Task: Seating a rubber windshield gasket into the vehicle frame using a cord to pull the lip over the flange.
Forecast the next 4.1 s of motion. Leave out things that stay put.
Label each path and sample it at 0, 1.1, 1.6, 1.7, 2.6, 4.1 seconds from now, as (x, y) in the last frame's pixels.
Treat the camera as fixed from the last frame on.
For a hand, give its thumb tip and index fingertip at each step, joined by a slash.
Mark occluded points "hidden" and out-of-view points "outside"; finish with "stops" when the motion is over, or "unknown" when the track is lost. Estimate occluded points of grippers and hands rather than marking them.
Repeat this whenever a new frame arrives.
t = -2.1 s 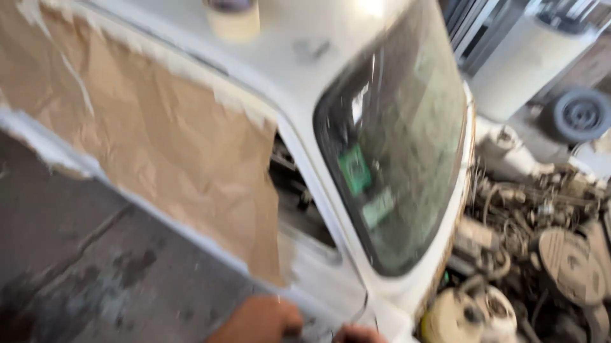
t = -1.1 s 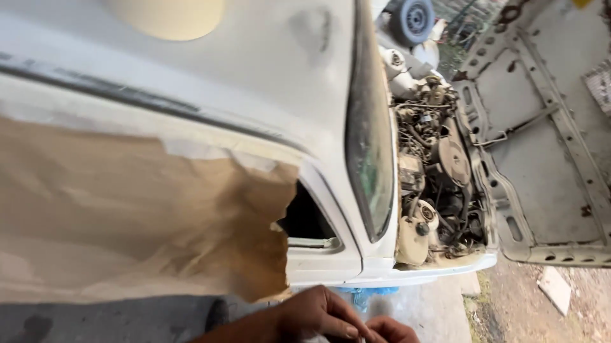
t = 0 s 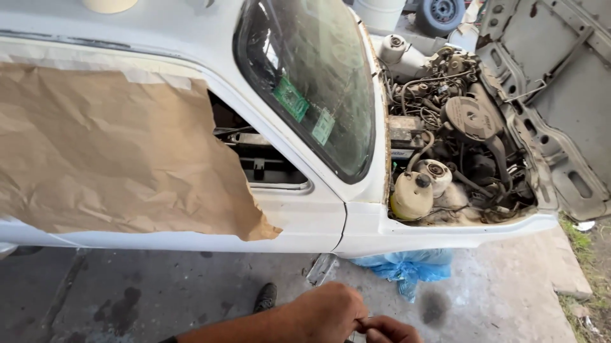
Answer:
thin black cord: (357, 330) (311, 248) (291, 229) (287, 225) (246, 187) (231, 174)
left hand: (353, 331)/(352, 328) (287, 243)/(292, 240) (261, 209)/(264, 207) (259, 202)/(263, 196) (238, 189)/(239, 185) (227, 173)/(226, 170)
right hand: (374, 331)/(367, 325) (323, 269)/(323, 267) (309, 230)/(304, 230) (308, 224)/(304, 220) (241, 71)/(240, 61) (249, 74)/(252, 74)

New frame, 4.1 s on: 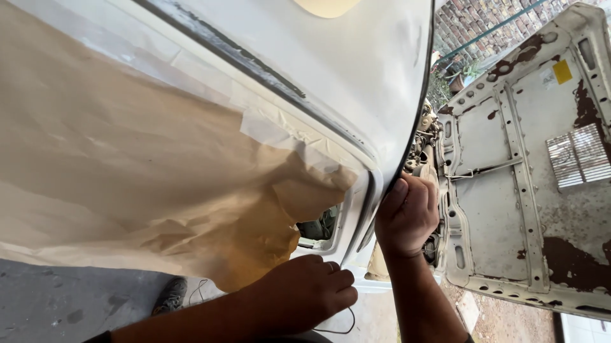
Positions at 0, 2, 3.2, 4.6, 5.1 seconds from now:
thin black cord: (349, 322) (323, 285) (382, 269) (386, 281) (373, 274)
left hand: (335, 310)/(333, 302) (370, 290)/(381, 281) (422, 181)/(413, 180) (409, 173)/(409, 174) (444, 146)/(439, 145)
right hand: (403, 178)/(402, 176) (343, 272)/(348, 276) (394, 230)/(404, 215) (402, 230)/(405, 216) (402, 225)/(397, 218)

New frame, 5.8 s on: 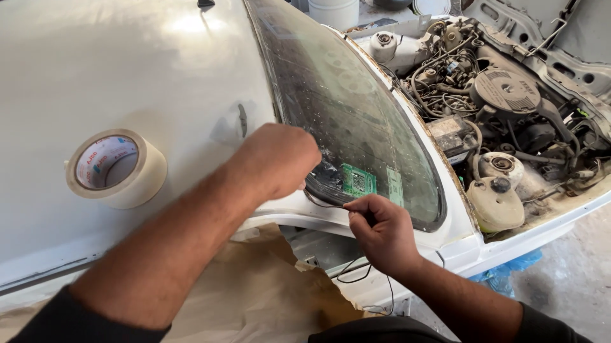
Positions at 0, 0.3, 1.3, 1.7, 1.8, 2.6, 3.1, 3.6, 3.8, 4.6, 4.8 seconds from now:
thin black cord: (349, 274) (354, 275) (352, 276) (346, 270) (346, 272) (342, 281) (343, 274) (336, 267) (337, 270) (332, 259) (337, 269)
left hand: (294, 180)/(290, 172) (301, 186)/(306, 173) (299, 178)/(299, 176) (301, 182)/(299, 158) (299, 172)/(295, 150) (315, 201)/(310, 181) (325, 197)/(318, 181) (317, 153)/(316, 154) (319, 182)/(321, 165) (321, 184)/(325, 182) (317, 189)/(314, 190)
right hand: (353, 212)/(350, 211) (356, 213)/(350, 212) (353, 221)/(351, 217) (307, 201)/(312, 199) (308, 206)/(314, 204) (347, 229)/(353, 227) (337, 223)/(341, 220) (326, 207)/(333, 207) (326, 206)/(332, 209) (325, 199)/(336, 197) (328, 206)/(342, 208)

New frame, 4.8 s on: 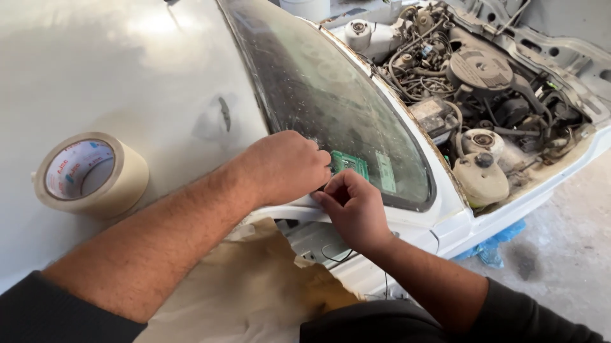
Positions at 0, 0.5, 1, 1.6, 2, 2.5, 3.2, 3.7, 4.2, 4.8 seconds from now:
left hand: (307, 178)/(304, 180) (307, 182)/(302, 181) (305, 178)/(300, 181) (306, 188)/(302, 185) (306, 186)/(303, 186) (303, 186)/(297, 187) (311, 187)/(308, 187) (310, 191)/(310, 188) (300, 187)/(295, 183) (302, 185)/(305, 185)
right hand: (320, 195)/(335, 195) (322, 199)/(334, 204) (325, 194)/(340, 201) (330, 208)/(331, 201) (330, 211)/(317, 195) (326, 213)/(314, 194) (334, 212)/(334, 203) (333, 211)/(333, 205) (341, 222)/(332, 206) (328, 205)/(327, 195)

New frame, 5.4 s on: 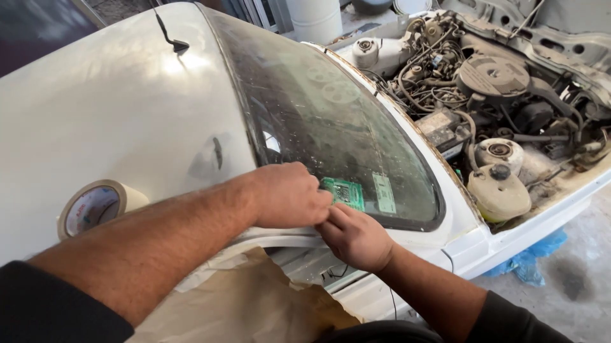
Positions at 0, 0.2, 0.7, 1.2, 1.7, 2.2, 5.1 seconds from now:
thin black cord: (338, 273) (342, 271) (330, 244) (317, 256) (318, 261) (327, 259) (306, 271)
left hand: (306, 214)/(302, 211) (281, 218)/(276, 219) (272, 281)/(276, 254) (329, 318)/(323, 271) (317, 315)/(329, 279) (333, 327)/(347, 292) (319, 328)/(321, 297)
right hand: (327, 234)/(319, 224) (327, 233)/(316, 220) (334, 251)/(331, 228) (291, 210)/(294, 207) (304, 207)/(308, 204) (322, 197)/(327, 195) (296, 199)/(297, 197)

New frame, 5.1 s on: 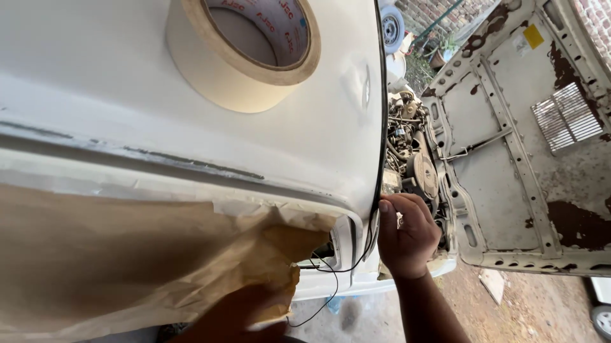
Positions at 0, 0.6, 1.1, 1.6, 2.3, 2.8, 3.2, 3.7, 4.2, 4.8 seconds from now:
thin black cord: (344, 271) (370, 285) (372, 253) hidden hidden (362, 292) (362, 294) (368, 289) (369, 266) (360, 313)
left hand: (306, 327)/(303, 289) (385, 313)/(382, 266) (386, 228)/(385, 226) unknown
right hand: (385, 198)/(389, 197) (376, 249)/(376, 238) (368, 257)/(378, 246) (363, 204)/(364, 194) (359, 235)/(358, 239) (383, 248)/(391, 244) (381, 246)/(387, 251) (383, 250)/(386, 251) (361, 276)/(371, 268) (375, 259)/(377, 257)

